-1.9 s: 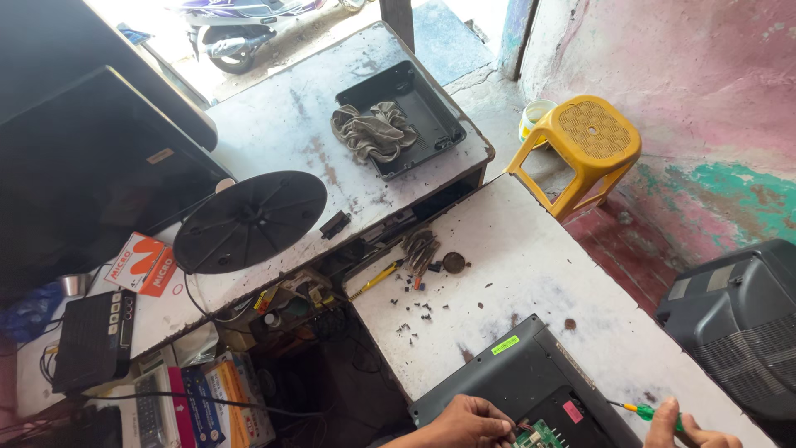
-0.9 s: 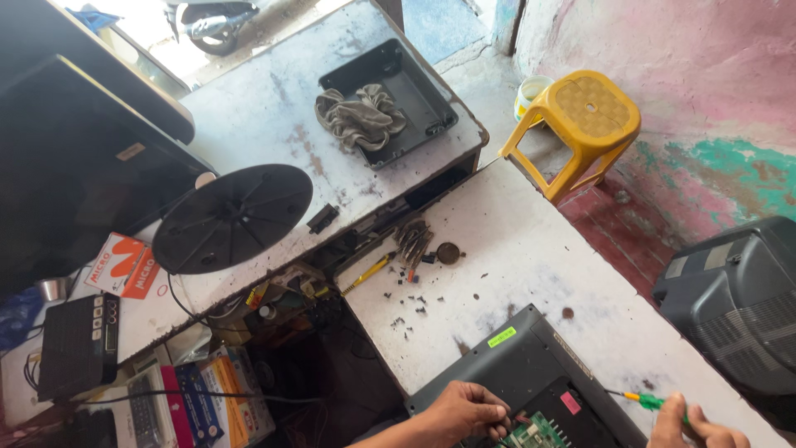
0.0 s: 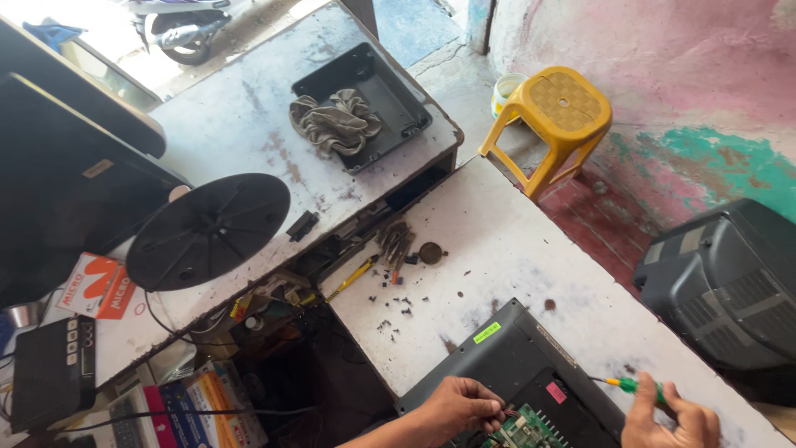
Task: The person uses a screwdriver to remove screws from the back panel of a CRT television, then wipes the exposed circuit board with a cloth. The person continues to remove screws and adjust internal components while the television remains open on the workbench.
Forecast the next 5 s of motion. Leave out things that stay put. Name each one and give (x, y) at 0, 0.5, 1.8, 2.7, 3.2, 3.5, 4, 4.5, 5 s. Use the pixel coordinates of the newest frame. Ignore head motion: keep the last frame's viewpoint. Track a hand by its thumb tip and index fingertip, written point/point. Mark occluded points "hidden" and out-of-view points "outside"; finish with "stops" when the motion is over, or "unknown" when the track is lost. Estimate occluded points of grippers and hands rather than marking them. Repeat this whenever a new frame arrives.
green-handled screwdriver: (634, 387) (628, 382) (642, 364) (631, 429) outside outside outside outside outside
left hand: (495, 403)/(497, 405) (502, 409)/(505, 413) (507, 408)/(506, 409) (534, 390)/(536, 394) (554, 429)/(555, 434) (554, 441)/outside outside outside outside
right hand: (646, 384)/(665, 409) (644, 381)/(651, 397) (654, 350)/(671, 362) (641, 394)/(663, 385) outside outside outside outside outside

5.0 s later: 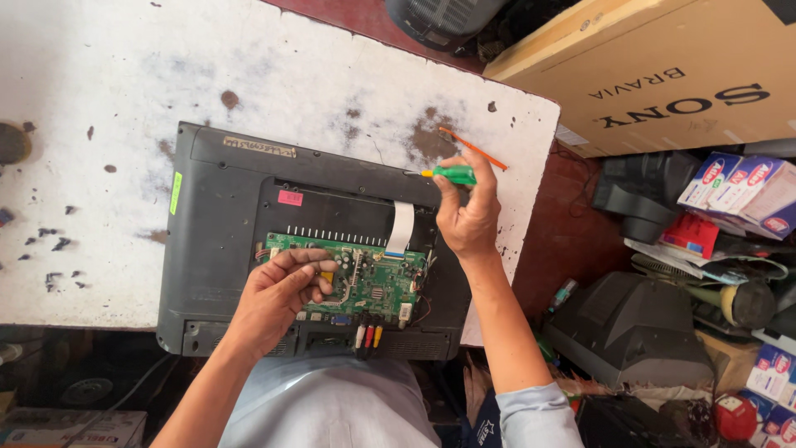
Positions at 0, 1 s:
green-handled screwdriver: (444, 174) (429, 161)
left hand: (308, 265)/(324, 256) (293, 271)/(307, 276)
right hand: (439, 175)/(470, 151) (419, 156)/(433, 163)

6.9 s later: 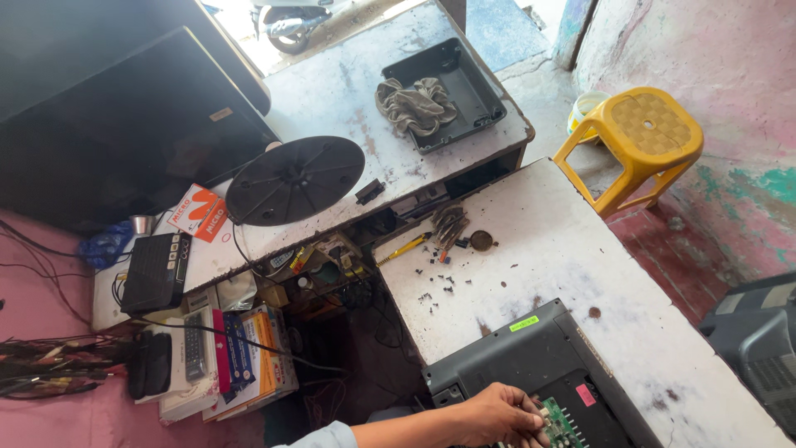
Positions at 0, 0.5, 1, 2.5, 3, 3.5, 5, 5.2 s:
green-handled screwdriver: hidden hidden hidden outside outside (629, 394) (623, 367) (616, 355)
left hand: (538, 415)/(537, 419) (533, 408)/(532, 414) (536, 412)/(536, 415) (571, 433)/(578, 437) (567, 417)/(572, 407) (502, 389)/(518, 389) (483, 398)/(491, 404) (486, 410)/(493, 416)

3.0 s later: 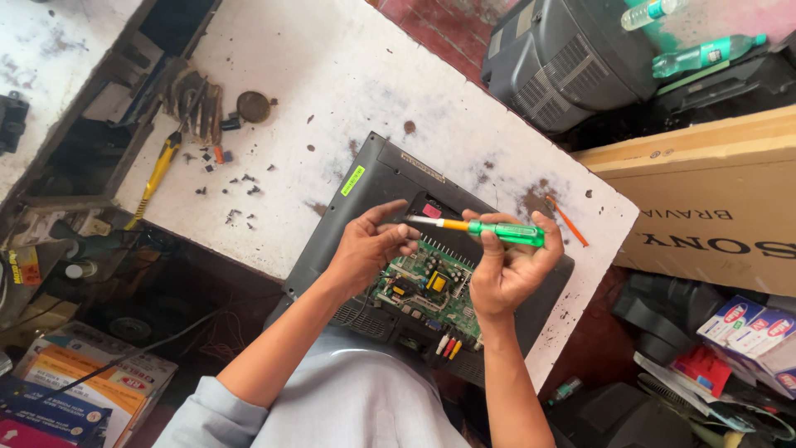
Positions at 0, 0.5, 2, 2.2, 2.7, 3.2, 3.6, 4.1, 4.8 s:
green-handled screwdriver: (475, 228) (435, 183) (419, 157) (408, 148) hidden hidden hidden (400, 165) (367, 153)
left hand: (401, 228)/(402, 211) (339, 242)/(353, 228) (329, 262)/(340, 259) (339, 267)/(349, 264) (283, 292)/(292, 287) (303, 300)/(312, 293) (318, 286)/(328, 281) (291, 274)/(301, 282) (330, 253)/(350, 238)
right hand: (485, 229)/(533, 211) (437, 186)/(462, 170) (392, 159)/(405, 167) (387, 167)/(400, 162) (360, 193)/(375, 176) unknown

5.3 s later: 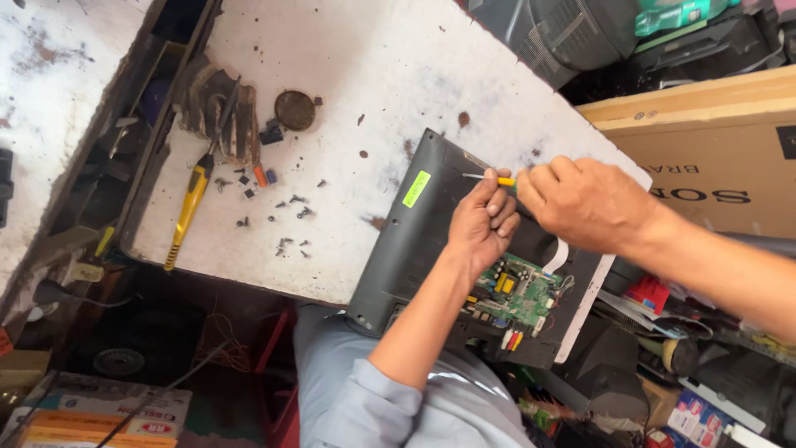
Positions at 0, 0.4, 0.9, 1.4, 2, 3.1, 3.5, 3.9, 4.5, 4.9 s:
green-handled screwdriver: (512, 182) (525, 182) (517, 176) (518, 175) (570, 157) (541, 269) (535, 268) (534, 261) (553, 259) (550, 264)
left hand: (488, 168)/(508, 173) (485, 160)/(505, 170) (485, 160)/(504, 171) (483, 156)/(503, 167) (473, 182)/(479, 175) (412, 224)/(417, 220) (420, 225)/(427, 226) (420, 219)/(430, 219) (445, 208)/(453, 209) (439, 220)/(444, 215)
right hand: (540, 203)/(542, 185) (525, 198)/(549, 192) (539, 186)/(562, 187) (532, 192)/(558, 190) (576, 183)/(582, 162) (554, 278)/(586, 262) (545, 275)/(580, 262) (544, 260)/(583, 252) (551, 265)/(613, 262) (547, 269)/(602, 262)

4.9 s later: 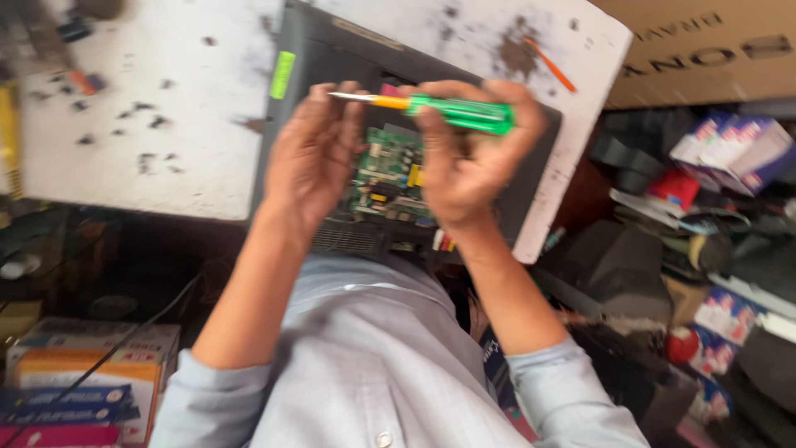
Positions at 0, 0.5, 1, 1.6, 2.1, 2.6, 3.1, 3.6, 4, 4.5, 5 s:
green-handled screwdriver: (419, 106) (426, 170) (307, 237) (297, 243) (292, 250) (287, 248) (249, 323) (84, 226) (138, 134) outside outside
small black plastic bracket: outside outside outside outside outside outside outside outside outside outside (29, 182)
left hand: (315, 94)/(330, 93) (269, 130)/(280, 129) (221, 170)/(234, 172) (213, 170)/(225, 172) (219, 179)/(233, 182) (210, 178)/(226, 179) (225, 167)/(234, 163) (251, 149)/(254, 140) outside outside outside
right hand: (421, 115)/(484, 89) (357, 177)/(402, 158) (297, 277)/(305, 267) (290, 289)/(292, 280) (291, 293)/(288, 290) (290, 288)/(287, 287) (306, 302)/(283, 302) (267, 120)/(243, 103) (284, 97)/(254, 77) (72, 35)/outside outside

